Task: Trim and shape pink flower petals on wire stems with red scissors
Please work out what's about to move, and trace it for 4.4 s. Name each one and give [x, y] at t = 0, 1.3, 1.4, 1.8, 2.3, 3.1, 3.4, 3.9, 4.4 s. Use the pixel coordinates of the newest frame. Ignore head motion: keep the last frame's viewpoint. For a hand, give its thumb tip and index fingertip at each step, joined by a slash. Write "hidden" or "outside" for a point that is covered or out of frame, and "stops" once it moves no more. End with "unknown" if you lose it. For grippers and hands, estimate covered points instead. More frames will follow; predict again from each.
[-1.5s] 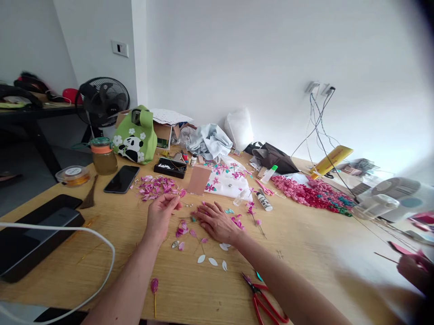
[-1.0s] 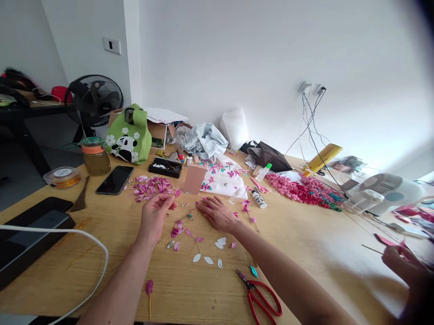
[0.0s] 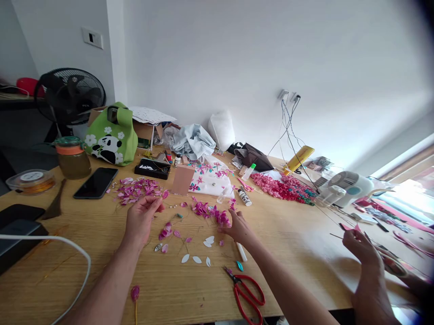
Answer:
pink petal on wire stem: [165, 195] [164, 195] [165, 195] [163, 194] [163, 195] [162, 194] [159, 194] [153, 192] [153, 191]
pink flower sprig: [165, 230] [165, 230] [165, 230] [165, 230] [165, 230] [171, 225] [173, 224] [177, 217] [176, 217]
left hand: [163, 200]/[159, 201] [164, 199]/[160, 202] [164, 198]/[161, 202] [163, 198]/[160, 202] [162, 198]/[159, 202] [162, 198]/[159, 202] [157, 196]/[155, 199] [152, 195]/[149, 198] [153, 194]/[149, 197]
right hand: [220, 229]/[226, 212] [193, 210]/[185, 203] [196, 208]/[188, 200] [181, 216]/[176, 214] [180, 219]/[173, 213] [167, 232]/[162, 227] [172, 222]/[168, 219] [177, 199]/[175, 207] [169, 199]/[172, 202]

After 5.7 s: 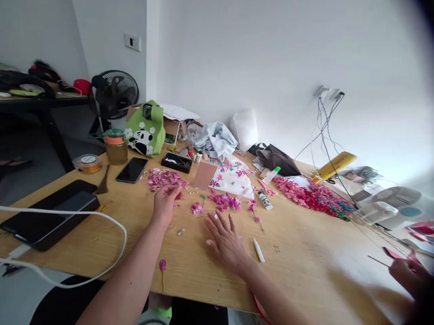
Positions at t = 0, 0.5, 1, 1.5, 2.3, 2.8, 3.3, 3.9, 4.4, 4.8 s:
pink petal on wire stem: [183, 183] [172, 179] [163, 177] [163, 175] [168, 177] [170, 179] [176, 181] [184, 185] [187, 185] [190, 185]
left hand: [183, 186]/[179, 188] [172, 181]/[168, 184] [163, 178]/[160, 182] [164, 178]/[161, 182] [168, 180]/[164, 183] [170, 180]/[166, 184] [176, 183]/[171, 183] [185, 187]/[179, 188] [186, 187]/[181, 189] [189, 189]/[184, 190]
right hand: [206, 241]/[203, 220] [173, 262]/[168, 242] [178, 239]/[174, 225] [165, 218]/[166, 220] [198, 248]/[191, 249] [154, 269]/[155, 248] [243, 275]/[233, 269] [252, 274]/[245, 265] [218, 312]/[215, 307] outside

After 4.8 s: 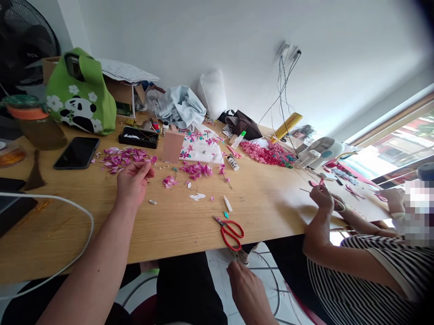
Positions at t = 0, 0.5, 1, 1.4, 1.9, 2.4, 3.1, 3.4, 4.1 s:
red scissors: [230, 232] [229, 231] [217, 199] [195, 154] [200, 162] [199, 166] [190, 174] [185, 176] [184, 176]
pink petal on wire stem: [153, 160] [159, 163] [173, 159] [172, 162] [183, 170] [182, 173] [171, 166] stops
left hand: [152, 163]/[147, 166] [159, 168]/[157, 167] [172, 162]/[172, 167] [171, 164]/[171, 170] [183, 171]/[182, 178] [182, 172]/[181, 175] [171, 167]/[169, 169] stops
right hand: [232, 268]/[229, 271] [229, 231]/[222, 226] [207, 208]/[209, 202] [189, 163]/[189, 167] [185, 167]/[190, 170] [182, 170]/[187, 172] [176, 173]/[176, 182] [172, 177]/[173, 185] [172, 177]/[174, 185]

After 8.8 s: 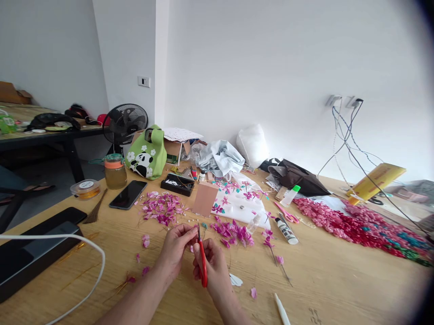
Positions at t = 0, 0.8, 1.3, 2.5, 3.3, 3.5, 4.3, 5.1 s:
red scissors: [203, 258] [202, 258] [204, 257] [205, 258] [209, 258] stops

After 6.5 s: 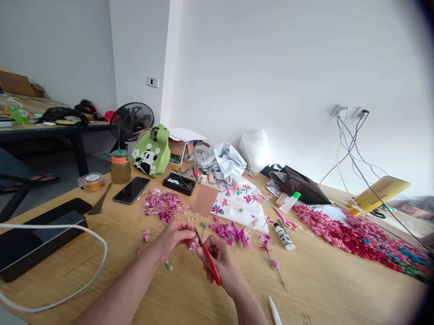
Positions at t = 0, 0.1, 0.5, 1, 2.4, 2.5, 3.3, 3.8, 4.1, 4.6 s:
pink petal on wire stem: [195, 234] [195, 234] [191, 222] [200, 226] [195, 230] stops
left hand: [199, 235]/[197, 239] [199, 234]/[198, 238] [190, 213]/[195, 225] [200, 227]/[200, 230] [197, 229]/[193, 233] stops
right hand: [194, 249]/[206, 255] [194, 248]/[206, 254] [198, 241]/[206, 251] [198, 238]/[203, 249] [193, 241]/[199, 252] stops

